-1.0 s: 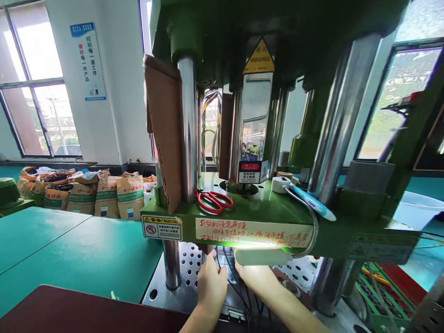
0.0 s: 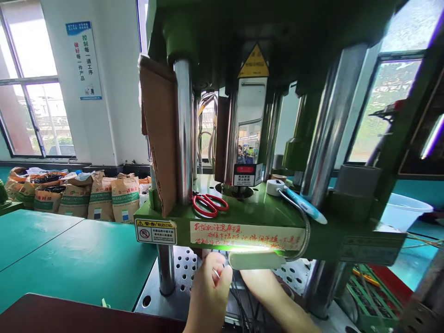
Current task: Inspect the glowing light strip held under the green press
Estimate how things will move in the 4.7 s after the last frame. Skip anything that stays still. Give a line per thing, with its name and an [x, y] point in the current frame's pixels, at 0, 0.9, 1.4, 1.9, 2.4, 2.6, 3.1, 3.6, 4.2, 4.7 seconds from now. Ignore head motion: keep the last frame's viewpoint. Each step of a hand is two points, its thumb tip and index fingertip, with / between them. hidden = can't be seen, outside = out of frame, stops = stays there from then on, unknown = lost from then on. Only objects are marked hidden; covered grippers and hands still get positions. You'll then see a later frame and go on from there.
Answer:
glowing LED light strip on a gooseneck: [255, 261] [255, 258] [255, 257] [254, 255] [252, 255] [253, 256] [252, 256] [251, 256] [247, 257] [247, 257]
left hand: [226, 264]/[226, 263] [238, 245]/[232, 277] [235, 242]/[232, 274] [243, 243]/[236, 274] [242, 248]/[238, 273] [244, 251]/[239, 273] [241, 253]/[237, 276] [238, 245]/[235, 273] [216, 267]/[213, 281] [208, 263]/[211, 261]
right hand: [241, 254]/[243, 267] [305, 230]/[314, 248] [307, 230]/[317, 248] [305, 251]/[317, 274] [285, 261]/[295, 286] [285, 259]/[285, 282] [286, 256]/[280, 277] [282, 255]/[276, 275] [271, 269]/[261, 271] [262, 263]/[252, 269]

